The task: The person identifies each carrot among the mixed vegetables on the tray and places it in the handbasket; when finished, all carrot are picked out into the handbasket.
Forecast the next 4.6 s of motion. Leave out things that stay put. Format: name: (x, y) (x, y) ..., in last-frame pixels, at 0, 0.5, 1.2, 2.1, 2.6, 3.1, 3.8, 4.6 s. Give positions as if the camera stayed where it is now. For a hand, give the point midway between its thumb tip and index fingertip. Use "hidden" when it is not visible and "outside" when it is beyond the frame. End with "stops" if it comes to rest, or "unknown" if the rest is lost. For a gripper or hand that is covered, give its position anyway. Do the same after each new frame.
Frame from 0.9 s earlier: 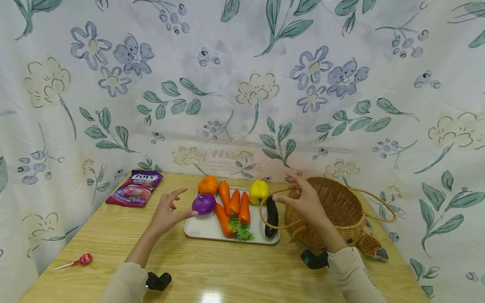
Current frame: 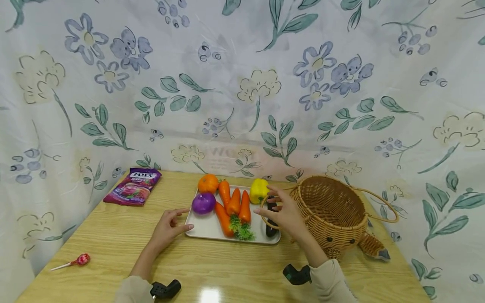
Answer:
orange carrot with green leaves: (235, 202) (235, 202) (235, 202) (234, 199) (234, 199) (238, 187) (256, 187) (294, 183)
right hand: (256, 198) (238, 201) (225, 203) (225, 204) (229, 203) (235, 192) (258, 190) (298, 186)

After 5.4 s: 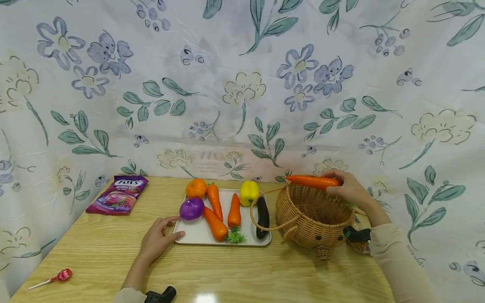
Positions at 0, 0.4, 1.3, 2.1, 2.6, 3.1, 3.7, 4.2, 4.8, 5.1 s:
orange carrot with green leaves: (314, 182) (318, 186) (307, 193) (304, 200) (306, 204) (307, 206) (311, 210) stops
right hand: (318, 183) (322, 186) (305, 192) (304, 203) (308, 206) (305, 205) (299, 184) (268, 198) (232, 217) (216, 222)

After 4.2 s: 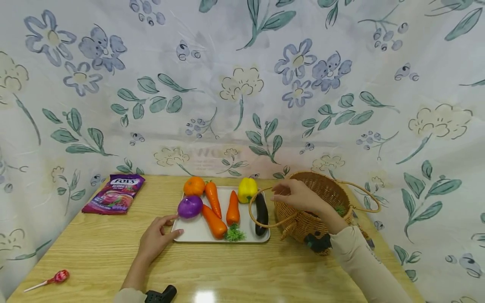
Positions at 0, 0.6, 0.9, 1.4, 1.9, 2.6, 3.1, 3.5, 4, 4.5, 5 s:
orange carrot: (214, 221) (214, 221) (214, 221) (212, 218) (211, 218) (212, 218) (215, 209) (217, 204) (215, 201) (215, 208) (212, 209)
right hand: (267, 195) (231, 215) (215, 220) (209, 223) (207, 226) (210, 226) (213, 218) (213, 212) (211, 208) (212, 215) (209, 213)

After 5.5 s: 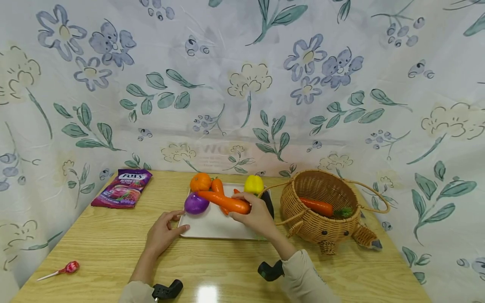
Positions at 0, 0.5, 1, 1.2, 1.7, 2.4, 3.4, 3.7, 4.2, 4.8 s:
orange carrot: (226, 203) (241, 198) (261, 191) (273, 188) (297, 182) (321, 180) (316, 184) (314, 185) (312, 188) (311, 190)
right hand: (225, 206) (241, 202) (261, 195) (273, 192) (297, 186) (323, 183) (317, 185) (312, 185) (309, 188) (310, 193)

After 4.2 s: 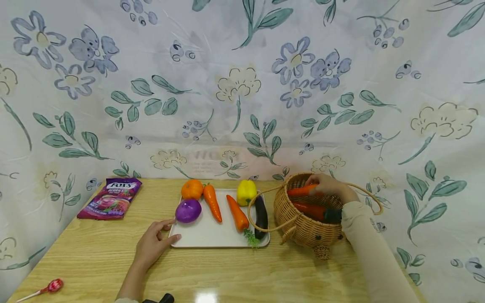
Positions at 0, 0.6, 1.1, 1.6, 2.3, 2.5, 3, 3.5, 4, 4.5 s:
orange carrot: (305, 191) (304, 194) (305, 198) (306, 201) (310, 205) stops
orange carrot with green leaves: (238, 214) (238, 214) (238, 214) (238, 214) (238, 214) (238, 214) (238, 214) (238, 214) (238, 214) (226, 210)
right hand: (302, 191) (303, 197) (304, 201) (302, 202) (296, 184) (287, 183) (246, 207) (213, 221) (220, 216) (227, 213)

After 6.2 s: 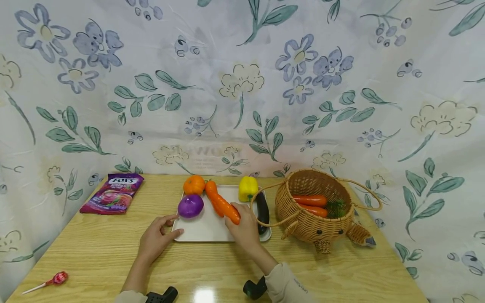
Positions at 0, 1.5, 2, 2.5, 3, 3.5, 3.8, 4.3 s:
orange carrot with green leaves: (224, 207) (235, 209) (258, 201) (280, 189) (299, 185) (319, 181) (321, 183) (312, 186)
right hand: (223, 212) (234, 211) (250, 203) (271, 193) (292, 187) (315, 183) (318, 183) (306, 187)

